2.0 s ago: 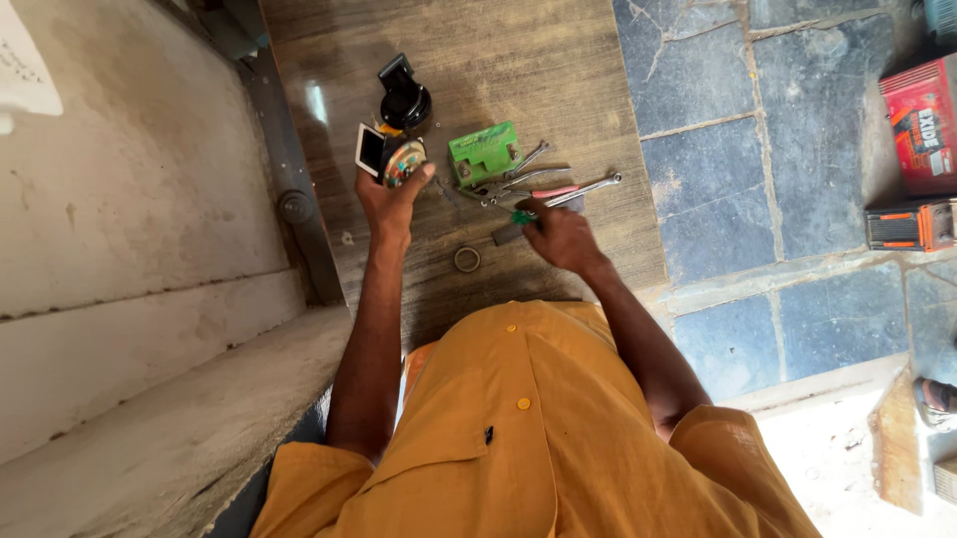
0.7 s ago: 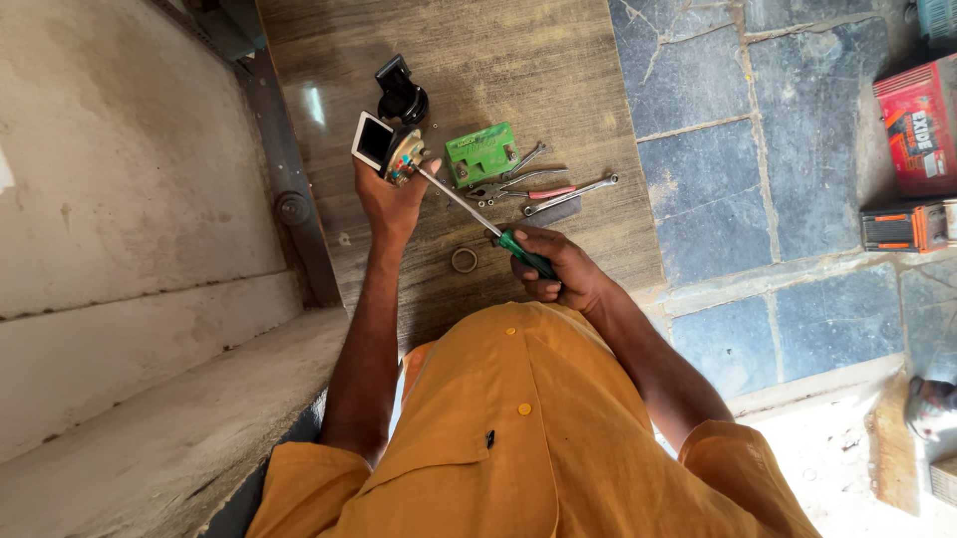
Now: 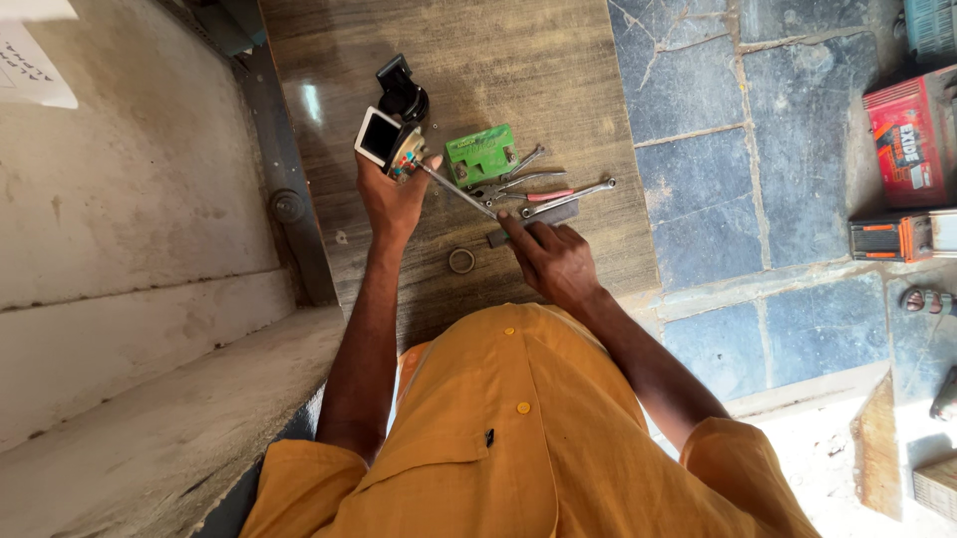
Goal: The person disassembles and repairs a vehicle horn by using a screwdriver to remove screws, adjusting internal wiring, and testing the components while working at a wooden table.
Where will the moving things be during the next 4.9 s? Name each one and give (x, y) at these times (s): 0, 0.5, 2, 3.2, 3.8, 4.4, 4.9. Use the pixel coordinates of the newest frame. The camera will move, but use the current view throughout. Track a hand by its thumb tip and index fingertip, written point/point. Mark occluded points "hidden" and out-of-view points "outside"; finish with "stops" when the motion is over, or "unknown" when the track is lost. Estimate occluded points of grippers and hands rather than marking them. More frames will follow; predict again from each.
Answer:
round metal horn with black trumpet: (392, 146) (395, 150) (423, 172) stops
green-handled screwdriver: (493, 215) (517, 227) (521, 212) stops
left hand: (438, 158)/(393, 130) (435, 156)/(400, 137) (454, 168)/(415, 165) (456, 169)/(414, 165) (458, 170)/(415, 166) (459, 173)/(412, 168) (465, 178)/(422, 165)
right hand: (517, 245)/(507, 215) (528, 244)/(523, 222) (523, 169)/(523, 168) (522, 162)/(522, 162) (523, 160)/(528, 155) (522, 163)/(525, 157) (537, 233)/(541, 203)

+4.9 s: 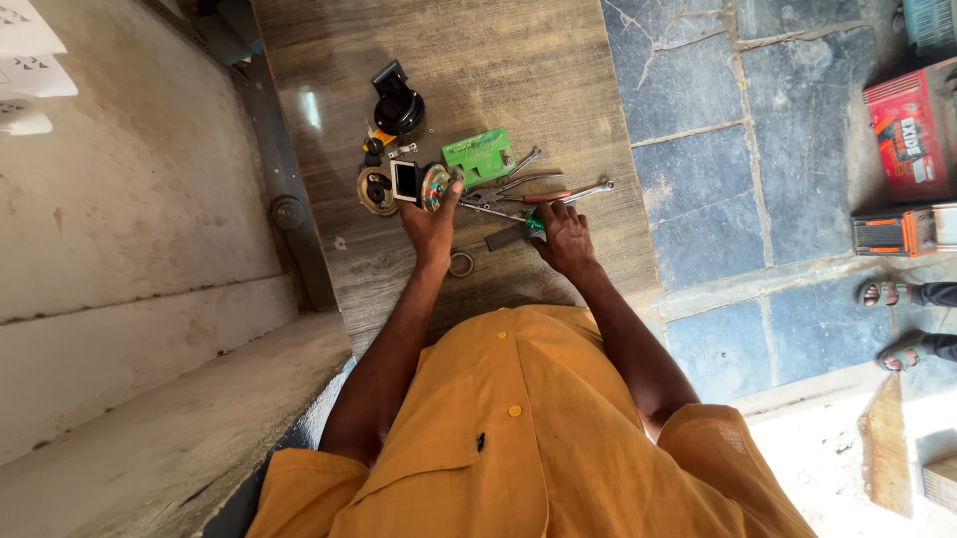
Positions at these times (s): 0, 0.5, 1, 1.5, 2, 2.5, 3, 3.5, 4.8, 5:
green-handled screwdriver: (520, 220) (554, 223) (509, 239) (507, 242) (511, 240) (509, 236) (550, 234) (537, 240) stops
right hand: (533, 239)/(536, 208) (569, 238)/(562, 223) (529, 253)/(517, 235) (527, 250)/(513, 237) (524, 253)/(513, 232) (534, 262)/(513, 232) (563, 249)/(564, 234) (518, 247)/(504, 220) (529, 190)/(528, 181) (527, 187)/(532, 177)

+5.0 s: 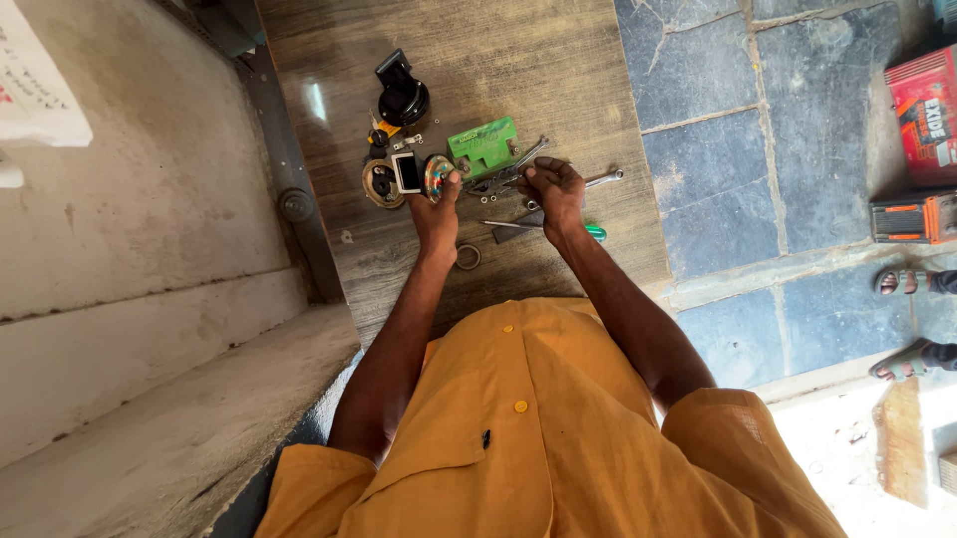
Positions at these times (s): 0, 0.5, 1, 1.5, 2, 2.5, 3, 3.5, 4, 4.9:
right hand: (531, 173)/(536, 162) (526, 155)/(527, 147) (525, 153)/(523, 145) (527, 153)/(526, 145) (526, 152)/(525, 145) (525, 152)/(524, 146) (527, 154)/(526, 145) (526, 154)/(525, 145) (528, 169)/(527, 162) (547, 247)/(545, 223)

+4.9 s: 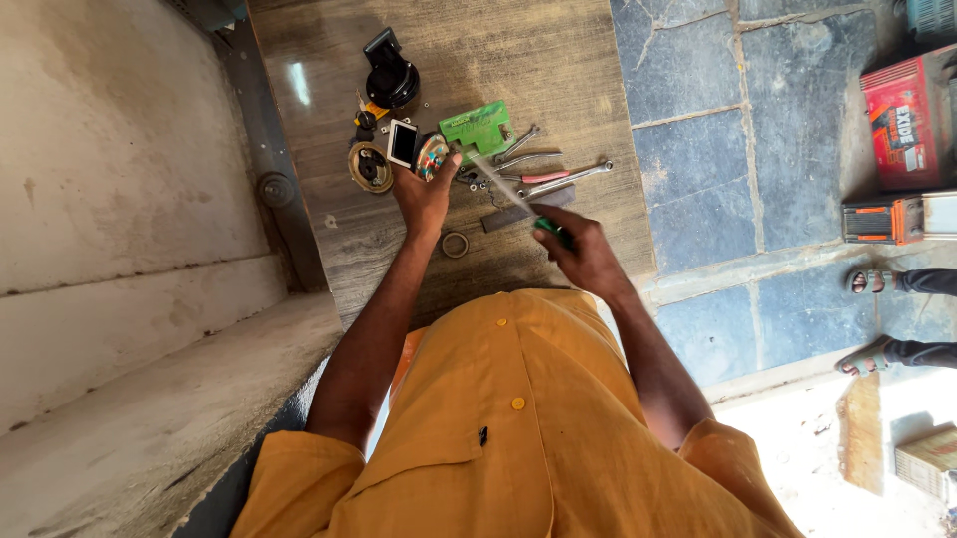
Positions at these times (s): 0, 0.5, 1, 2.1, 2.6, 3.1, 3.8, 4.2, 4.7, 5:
green-handled screwdriver: (531, 214) (513, 209) (515, 206) (550, 206) (534, 225) stops
right hand: (538, 234)/(536, 210) (522, 218)/(515, 204) (518, 222)/(512, 201) (549, 220)/(558, 203) (499, 221)/(488, 207) (517, 159)/(524, 144) (522, 149)/(523, 144) stops

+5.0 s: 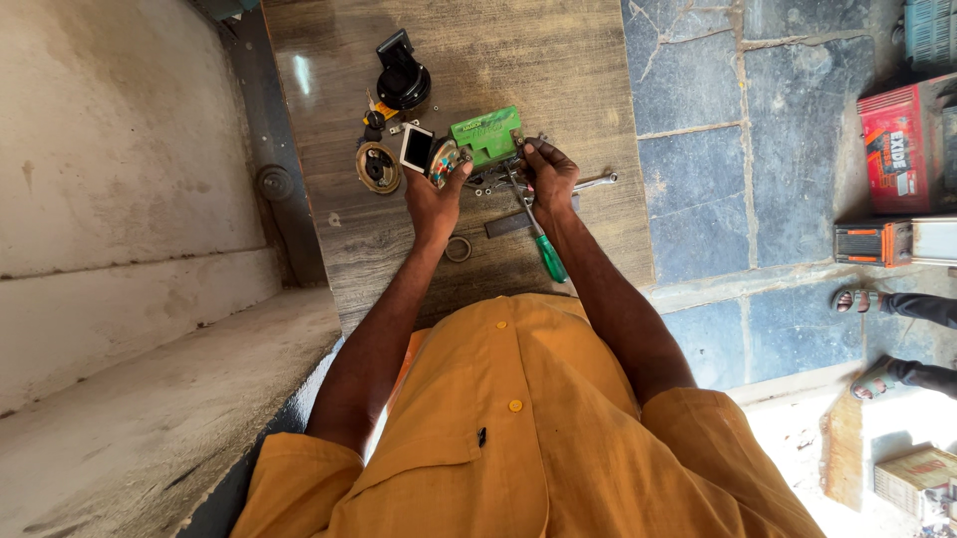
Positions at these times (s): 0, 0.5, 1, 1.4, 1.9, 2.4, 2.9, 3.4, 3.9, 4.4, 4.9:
round metal horn with black trumpet: (432, 154) (434, 154) (437, 153) (434, 150) (434, 152) (466, 148) (450, 153) (451, 154) (448, 153) (450, 147) (441, 152)
left hand: (469, 165)/(426, 148) (473, 163)/(431, 148) (476, 165)/(434, 151) (476, 164)/(433, 151) (475, 166)/(434, 153) (510, 159)/(460, 134) (494, 167)/(449, 143) (494, 167)/(445, 142) (491, 167)/(438, 142) (487, 161)/(448, 148) (481, 167)/(439, 150)
right hand: (526, 148)/(526, 143) (523, 146)/(523, 140) (526, 148)/(527, 141) (526, 146)/(527, 139) (524, 146)/(526, 141) (548, 135)/(549, 133) (538, 145)/(538, 141) (540, 145)/(539, 139) (533, 141)/(533, 137) (529, 134)/(530, 130) (531, 149)/(534, 144)

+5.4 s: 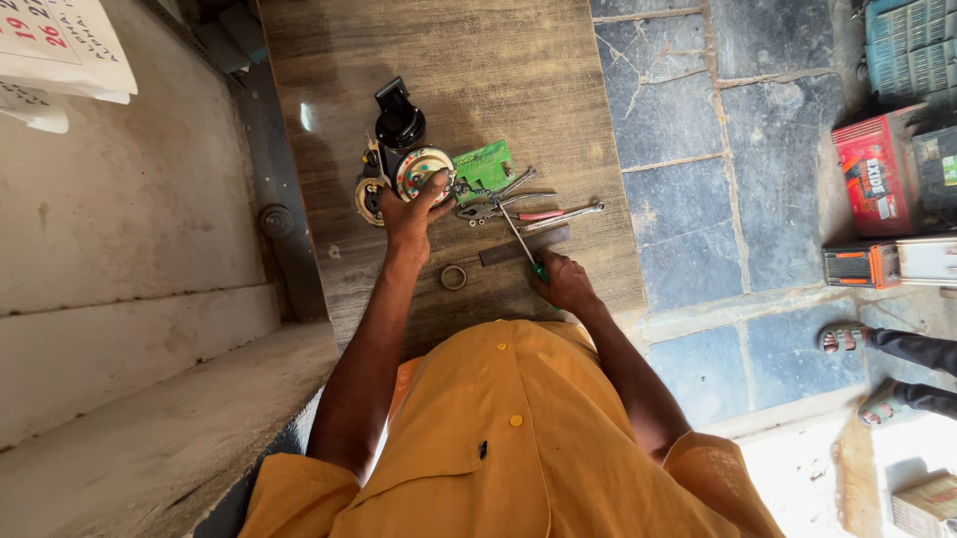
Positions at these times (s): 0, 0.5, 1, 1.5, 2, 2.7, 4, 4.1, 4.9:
round metal horn with black trumpet: (417, 173) (413, 154) (413, 156) (414, 153) (412, 152) (430, 184) (430, 179) stops
green-handled screwdriver: (531, 257) (506, 247) (504, 252) (509, 248) (510, 240) (533, 246) stops
left hand: (440, 180)/(424, 166) (460, 166)/(428, 137) (462, 166)/(427, 137) (463, 165)/(423, 136) (457, 162)/(418, 136) (451, 180)/(437, 180) (457, 184)/(434, 176) (458, 184)/(434, 176) (465, 182)/(435, 176)
right hand: (533, 273)/(537, 259) (530, 264)/(520, 240) (527, 264)/(506, 250) (534, 261)/(511, 248) (529, 262)/(520, 242) (513, 235)/(520, 196) (519, 169)/(524, 160) stops

